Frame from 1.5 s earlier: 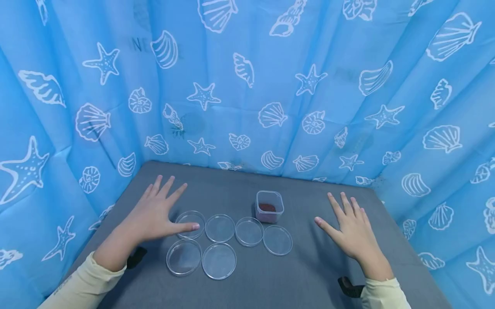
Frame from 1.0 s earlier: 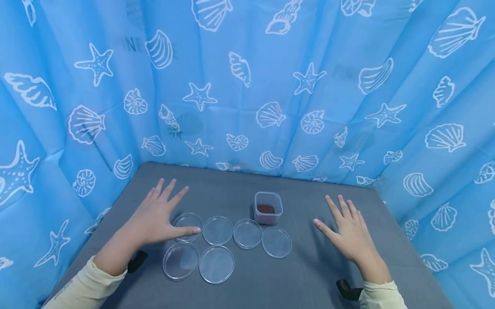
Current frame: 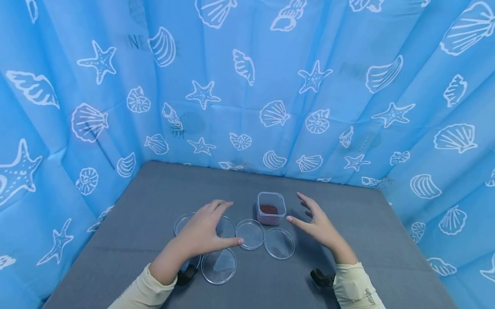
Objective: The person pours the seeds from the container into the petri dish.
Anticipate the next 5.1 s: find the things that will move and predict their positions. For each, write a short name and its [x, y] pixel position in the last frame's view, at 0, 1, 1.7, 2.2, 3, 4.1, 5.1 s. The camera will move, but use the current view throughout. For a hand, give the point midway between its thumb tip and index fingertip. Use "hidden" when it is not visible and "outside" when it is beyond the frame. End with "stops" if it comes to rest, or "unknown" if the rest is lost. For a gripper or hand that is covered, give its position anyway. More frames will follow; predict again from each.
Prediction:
clear square seed container: [271, 209] [271, 208] [270, 206] [267, 208] [263, 212] [260, 214] [259, 215]
left hand: [243, 220] [256, 228] [255, 234] stops
right hand: [298, 205] [282, 205] [280, 205] [277, 207] [271, 211] [265, 215] [264, 215]

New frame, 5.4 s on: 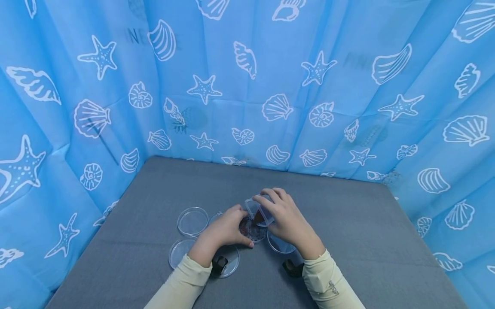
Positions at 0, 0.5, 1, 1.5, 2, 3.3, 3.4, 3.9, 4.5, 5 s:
clear square seed container: [261, 210] [261, 210] [261, 210] [271, 201] [291, 194] stops
clear round petri dish lid: [282, 239] [282, 239] [282, 239] [282, 239] [282, 239] [282, 238] [281, 238] [288, 227] [291, 203] [292, 203]
right hand: [267, 210] [266, 211] [268, 210] [281, 200] [302, 194] [289, 240] [290, 241] [295, 224] [298, 201] [297, 197]

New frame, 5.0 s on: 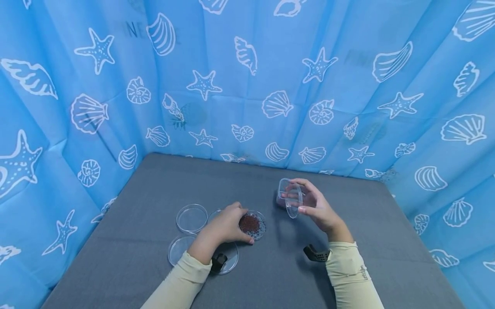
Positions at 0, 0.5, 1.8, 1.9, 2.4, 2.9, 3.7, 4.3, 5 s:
clear square seed container: [290, 194] [290, 194] [290, 194] [290, 194] [290, 194] [290, 194] [291, 195] [289, 195] [274, 187]
clear round petri dish lid: [292, 200] [263, 224] [253, 225] stops
left hand: [257, 226] [258, 227] [256, 225] [256, 225] [248, 216] [201, 211] [193, 215] stops
right hand: [296, 194] [265, 225] [261, 228] [264, 224] [298, 194] [306, 193] [303, 193] [301, 194] [286, 187]

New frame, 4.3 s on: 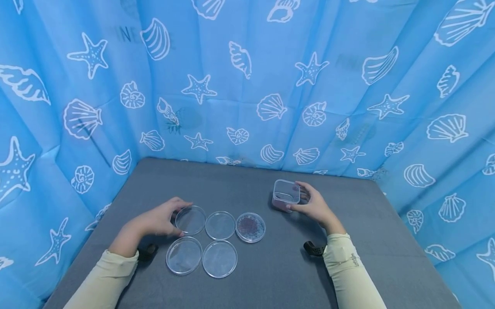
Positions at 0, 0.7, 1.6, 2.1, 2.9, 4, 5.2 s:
clear square seed container: [285, 196] [271, 188] [236, 194] [217, 200] [207, 202] [204, 205] [204, 204]
right hand: [296, 194] [282, 188] [246, 193] [226, 198] [214, 200] [204, 203] [205, 202]

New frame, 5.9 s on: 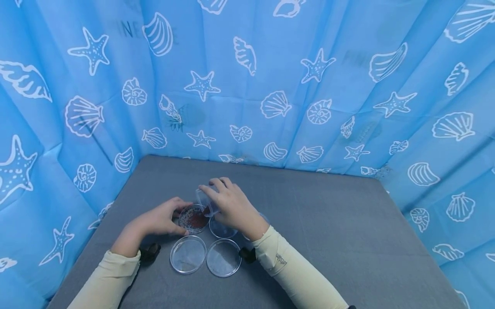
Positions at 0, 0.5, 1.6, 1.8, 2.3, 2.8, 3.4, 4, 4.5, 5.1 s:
clear square seed container: [210, 200] [218, 190] [286, 198] stops
clear round petri dish lid: [224, 225] [224, 225] [224, 225] [224, 225] [224, 225] [224, 225] [224, 224] [225, 223] [224, 219] [228, 207]
right hand: [212, 198] [227, 188] [298, 195] [299, 197] [284, 192] [241, 215] [235, 223] [235, 222] [234, 216] [237, 204]

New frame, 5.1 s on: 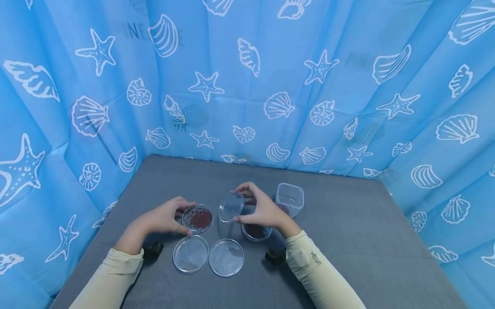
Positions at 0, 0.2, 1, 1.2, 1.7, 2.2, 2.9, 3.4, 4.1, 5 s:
clear round petri dish lid: [231, 207] [235, 206] [232, 209] [225, 212] [208, 216] [198, 217] stops
left hand: [198, 219] [197, 218] [198, 219] [198, 219] [199, 218] [198, 217] [198, 218] [198, 219] [203, 218] [201, 249]
right hand: [240, 204] [243, 201] [230, 210] [226, 214] [213, 221] [203, 222] [219, 217] [249, 223] [255, 230] [272, 214]

